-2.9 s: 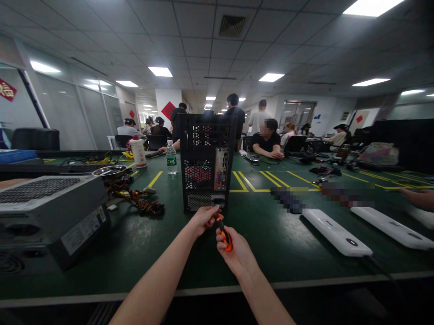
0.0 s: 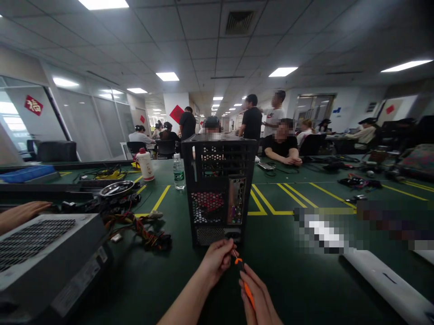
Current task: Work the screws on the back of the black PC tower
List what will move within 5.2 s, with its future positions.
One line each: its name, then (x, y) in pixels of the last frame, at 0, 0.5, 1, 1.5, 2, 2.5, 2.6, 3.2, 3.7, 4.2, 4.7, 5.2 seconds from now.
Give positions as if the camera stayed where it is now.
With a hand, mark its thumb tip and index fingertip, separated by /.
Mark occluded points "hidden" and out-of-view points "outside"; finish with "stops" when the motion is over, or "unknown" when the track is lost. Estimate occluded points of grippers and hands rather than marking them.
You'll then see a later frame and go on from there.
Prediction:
orange and black screwdriver: (242, 273) (236, 277) (239, 283) (241, 285) (236, 280) (238, 294) (237, 293) (236, 291) stops
left hand: (232, 238)/(235, 248) (230, 244)/(235, 249) (229, 251)/(234, 246) (230, 253)/(235, 248) (228, 246)/(233, 250) (232, 249)/(234, 254) (232, 249)/(234, 254) (234, 248)/(237, 256) (233, 248)/(236, 255) (229, 252)/(232, 245) (230, 252)/(234, 246) (233, 250)/(234, 257)
right hand: (244, 293)/(239, 272) (239, 292)/(238, 273) (238, 295)/(237, 280) (239, 295)/(237, 283) (242, 298)/(232, 283) (238, 305)/(236, 290) (235, 303)/(237, 287) (235, 301)/(233, 294) (238, 301)/(233, 291) (237, 301)/(232, 291) (240, 305)/(232, 293) (238, 308)/(232, 282)

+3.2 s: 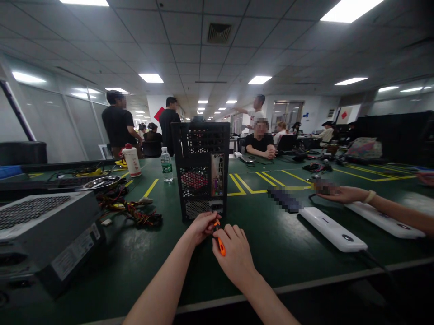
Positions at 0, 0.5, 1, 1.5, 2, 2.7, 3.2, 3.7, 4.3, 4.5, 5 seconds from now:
orange and black screwdriver: (218, 235) (219, 235) (219, 237) (219, 236) (218, 233) (220, 234) (219, 237) (218, 236) (222, 236) (228, 235) (229, 232)
right hand: (217, 241)/(216, 238) (220, 242)/(216, 236) (219, 242)/(215, 237) (222, 244)/(215, 237) (220, 244)/(215, 228) (220, 241)/(216, 231) (218, 244)/(214, 235) (219, 245)/(214, 233) (223, 241)/(218, 234) (227, 239)/(223, 232) (228, 237)/(225, 230)

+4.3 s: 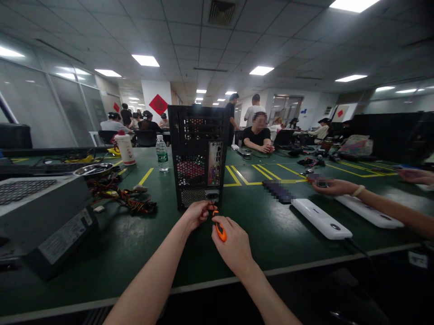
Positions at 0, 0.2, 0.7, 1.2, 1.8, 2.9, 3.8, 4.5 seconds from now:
orange and black screwdriver: (218, 223) (223, 222) (224, 219) (229, 216) (227, 213) (232, 221) (228, 220) (226, 221)
left hand: (210, 202)/(213, 203) (210, 205)/(212, 201) (210, 204)/(212, 201) (211, 203)/(212, 201) (211, 205)/(213, 201) (226, 204)/(228, 213) (225, 202)/(227, 209) (226, 201)/(228, 206)
right hand: (218, 228)/(213, 221) (222, 225)/(218, 219) (224, 224)/(220, 217) (229, 218)/(228, 211) (227, 216)/(229, 213) (230, 222)/(231, 219) (229, 224)/(228, 220) (225, 224)/(222, 220)

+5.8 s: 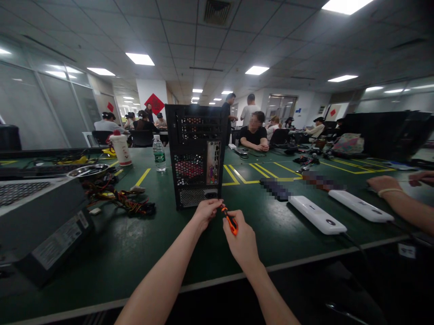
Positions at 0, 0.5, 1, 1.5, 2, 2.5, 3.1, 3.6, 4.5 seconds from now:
orange and black screwdriver: (228, 218) (229, 218) (229, 218) (229, 218) (229, 218) (220, 220) (218, 219) (214, 218) (213, 219)
left hand: (223, 201)/(224, 202) (222, 201)/(221, 198) (222, 202)/(220, 198) (222, 202)/(219, 197) (221, 202)/(219, 197) (211, 201)/(215, 204) stops
right hand: (228, 222)/(227, 217) (229, 221)/(227, 217) (230, 222)/(227, 217) (229, 223)/(226, 216) (229, 222)/(226, 213) (220, 223)/(217, 215) (217, 222)/(218, 217) (212, 223)/(213, 215) (210, 224)/(211, 214)

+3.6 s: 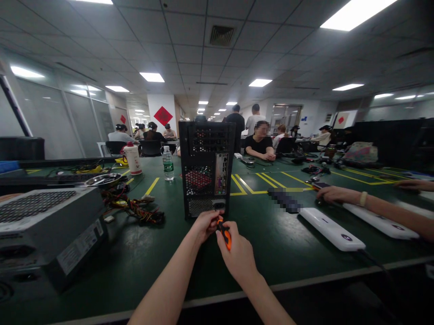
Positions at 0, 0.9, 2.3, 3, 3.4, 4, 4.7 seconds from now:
right hand: (222, 235)/(222, 227) (219, 235)/(220, 225) (222, 238)/(222, 230) (229, 234)/(227, 228) (228, 235)/(225, 225) (228, 235)/(226, 227) (231, 236)/(226, 229)

